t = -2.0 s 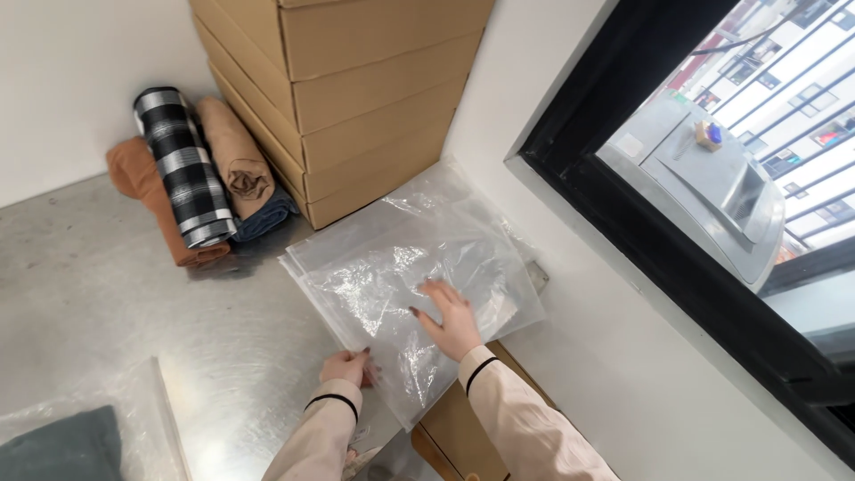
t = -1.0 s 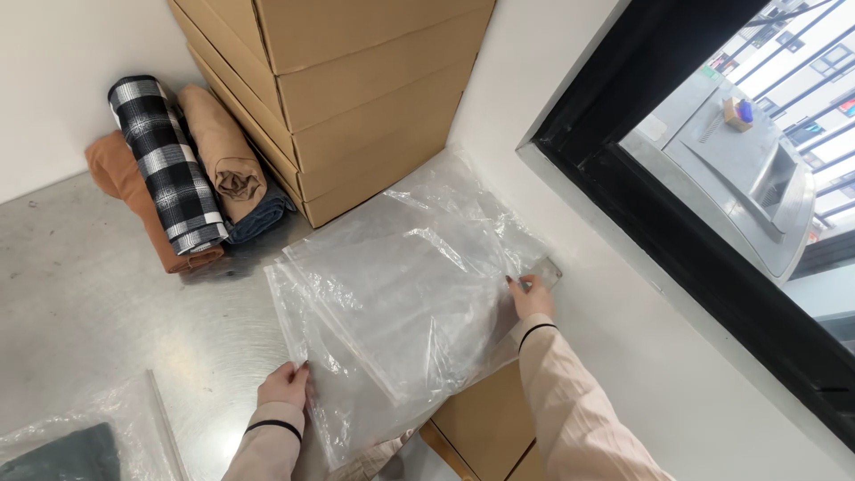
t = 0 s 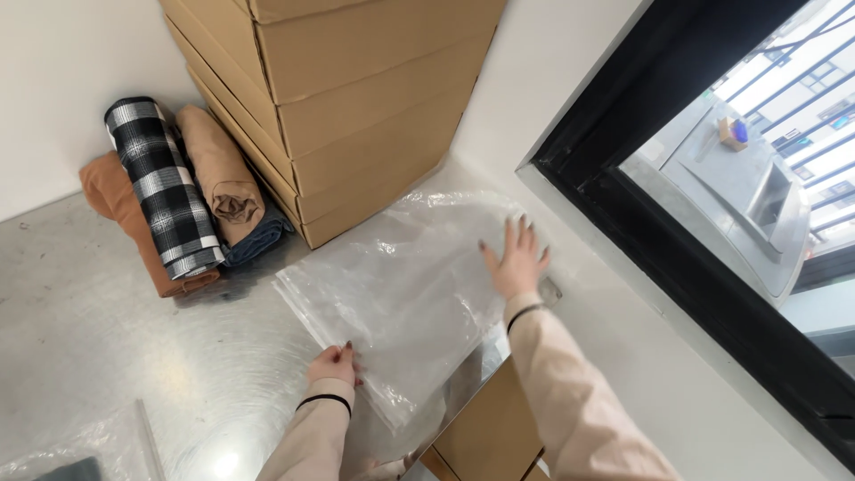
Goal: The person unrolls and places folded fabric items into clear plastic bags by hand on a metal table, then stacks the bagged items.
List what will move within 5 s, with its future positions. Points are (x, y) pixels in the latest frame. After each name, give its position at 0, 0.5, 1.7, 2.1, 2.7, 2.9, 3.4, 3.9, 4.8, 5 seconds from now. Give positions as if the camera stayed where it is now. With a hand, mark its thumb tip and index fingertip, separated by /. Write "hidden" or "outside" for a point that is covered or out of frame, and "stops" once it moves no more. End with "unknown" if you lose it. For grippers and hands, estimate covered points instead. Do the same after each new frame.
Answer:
clear plastic zip bag: (407, 297) (419, 306) (431, 277) stops
clear plastic zip bag: (87, 457) (87, 457) outside outside outside outside outside outside outside outside
dark green rolled fabric: (70, 472) (70, 472) outside outside outside outside outside outside outside outside
left hand: (348, 344)/(347, 365) (349, 353)/(339, 368) outside outside outside outside (285, 404)/(283, 413) (289, 402)/(279, 420) (220, 446)/(237, 460) (270, 440)/(279, 460)
right hand: (482, 243)/(509, 217) (448, 304)/(462, 284) outside outside (204, 432)/(217, 449) (282, 376)/(297, 390) (280, 386)/(282, 402) (303, 382)/(298, 396) (321, 369)/(342, 357) (289, 391)/(292, 392)

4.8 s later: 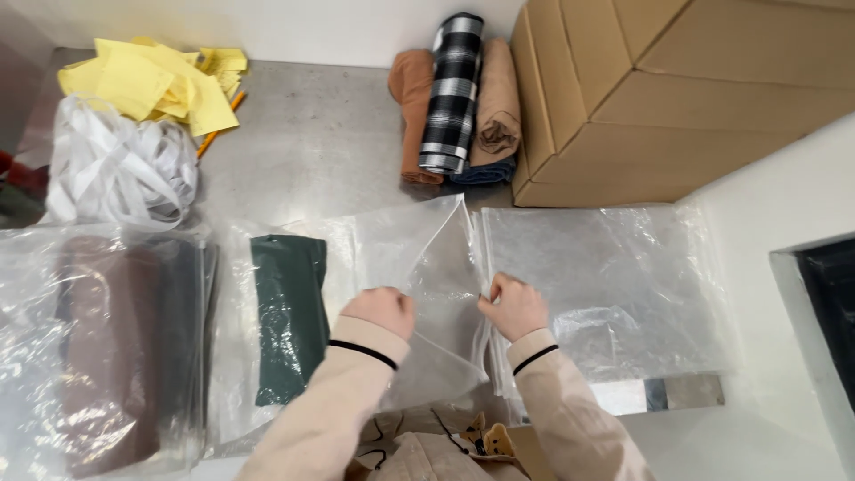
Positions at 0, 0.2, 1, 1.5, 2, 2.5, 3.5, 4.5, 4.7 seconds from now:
clear plastic zip bag: (358, 314) (335, 330) (268, 363) (299, 345) (291, 338) (330, 326) (347, 207) (347, 207) (313, 303)
dark green rolled fabric: (290, 317) (290, 322) (272, 320) (282, 329) (276, 337) (448, 319) (455, 164) (488, 85) (488, 85)
left hand: (404, 300)/(402, 318) (444, 321)/(433, 340) (345, 288)/(340, 285) (263, 311)/(253, 290) (261, 315)/(255, 292) (275, 311)/(249, 284) (462, 194)/(443, 167) (318, 264)/(298, 255) (295, 327)/(253, 302)
right hand: (476, 300)/(496, 303) (448, 298)/(451, 301) (297, 292)/(324, 277) (253, 306)/(286, 291) (241, 314)/(260, 295) (454, 296)/(465, 276) (436, 115)/(455, 101) (472, 305)/(487, 294) (463, 319)/(480, 306)

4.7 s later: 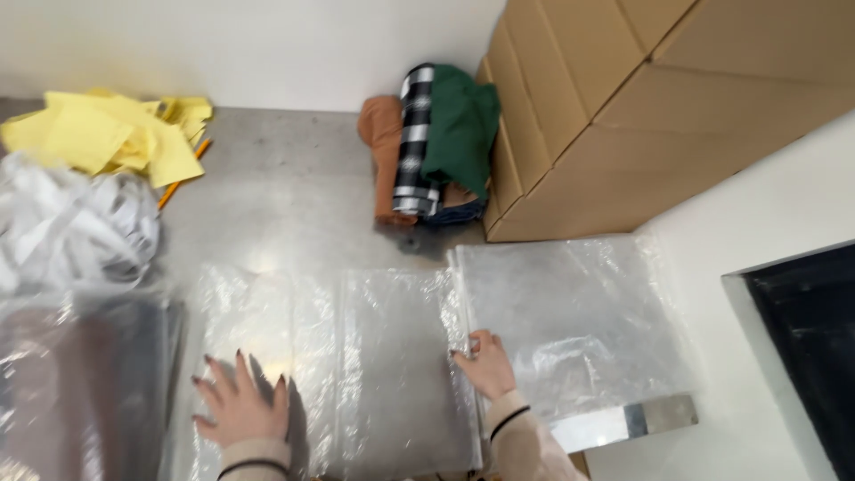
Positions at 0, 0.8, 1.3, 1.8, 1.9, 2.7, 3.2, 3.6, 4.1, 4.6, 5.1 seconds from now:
clear plastic zip bag: (334, 374) (287, 436) (285, 423) (282, 420) (282, 421) (313, 404) (349, 422) (623, 397) outside (708, 430) (644, 370)
left hand: (281, 378)/(235, 355) (265, 384)/(224, 362) (266, 381)/(224, 359) (265, 381)/(223, 361) (265, 381)/(223, 361) (268, 380)/(225, 357) (268, 379)/(223, 359) (337, 346)/(307, 320) (465, 355)/(465, 346) (497, 358)/(483, 366) (480, 360)/(489, 362)
right hand: (454, 355)/(469, 340) (459, 356)/(462, 357) (435, 359)/(440, 364) (432, 356)/(439, 363) (429, 358)/(435, 365) (443, 357)/(471, 339) (440, 379)/(449, 359) (779, 420)/(736, 381) (710, 410)/(717, 358) (494, 396)/(488, 366) (630, 414)/(633, 426)

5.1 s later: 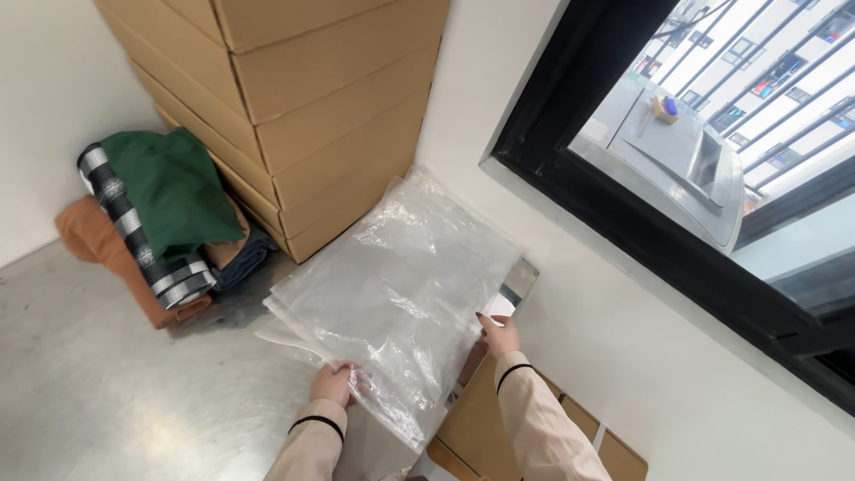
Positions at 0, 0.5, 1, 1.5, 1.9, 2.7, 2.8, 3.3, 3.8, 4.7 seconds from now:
clear plastic zip bag: (398, 307) (403, 287) (405, 280) (387, 289) (273, 466) stops
left hand: (349, 371)/(358, 366) (343, 332)/(346, 336) (370, 359)/(321, 333) (354, 365)/(313, 345) (233, 450)/(161, 461) outside outside outside outside outside
right hand: (479, 314)/(492, 318) (483, 302)/(482, 313) (474, 289)/(513, 276) (438, 290)/(463, 277) (318, 370)/(316, 345) outside outside outside outside outside

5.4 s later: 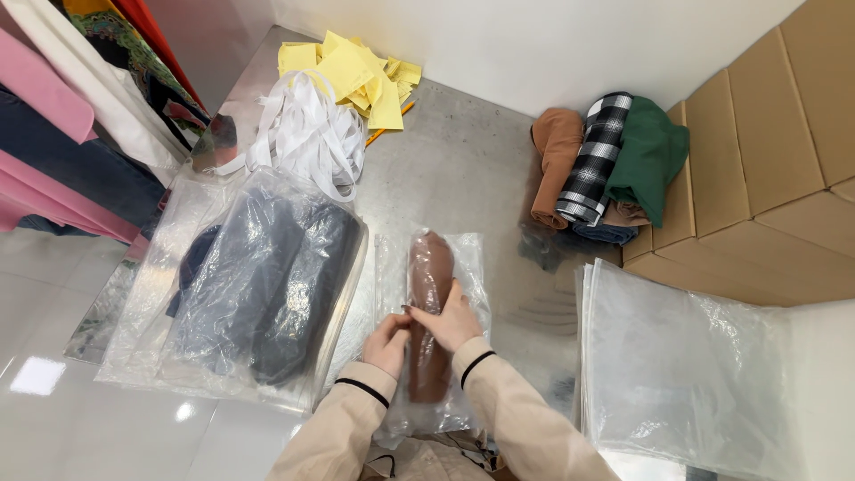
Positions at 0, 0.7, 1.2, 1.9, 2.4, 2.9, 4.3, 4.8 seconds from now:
clear plastic zip bag: (430, 327) (432, 335) (480, 336) (541, 341) (537, 339) (544, 330) (543, 307) (538, 311)
reddish-brown rolled fabric: (430, 317) (451, 320) (578, 345) (649, 342) (650, 329) (635, 290) stops
left hand: (407, 332)/(413, 320) (394, 325)/(376, 323) (396, 312)/(397, 318) (445, 305)/(438, 315) (443, 310)/(436, 317) (450, 304)/(441, 311) (476, 222)/(473, 220) (478, 226)/(473, 227)
right hand: (403, 311)/(451, 282) (439, 315)/(462, 287) (573, 360)/(570, 350) (623, 330)/(635, 321) (589, 351)/(601, 319) (537, 274)/(542, 255) (489, 203)/(485, 209) (483, 208)/(483, 216)

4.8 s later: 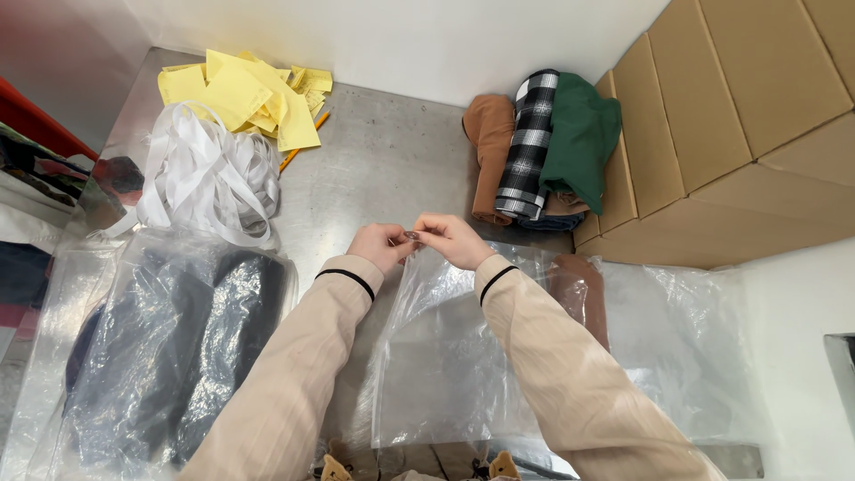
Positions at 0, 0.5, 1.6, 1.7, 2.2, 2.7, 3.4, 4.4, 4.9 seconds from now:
clear plastic zip bag: (484, 345) (488, 343) (485, 349) (484, 351) (493, 342) (496, 344) stops
left hand: (415, 249)/(410, 251) (409, 293)/(402, 295) (376, 438)/(362, 451) (373, 443)/(365, 453) (400, 380)/(396, 393) (417, 380)/(414, 382) (419, 382)/(416, 383) (394, 374)/(392, 383) (395, 380)/(390, 391)
right hand: (412, 235)/(413, 244) (424, 217)/(428, 226) (424, 209)/(437, 224) (420, 212)/(434, 227) (417, 252)/(425, 241) (411, 366)/(418, 367) (420, 372)/(414, 371) (422, 375)/(434, 381) (432, 342)/(441, 357)

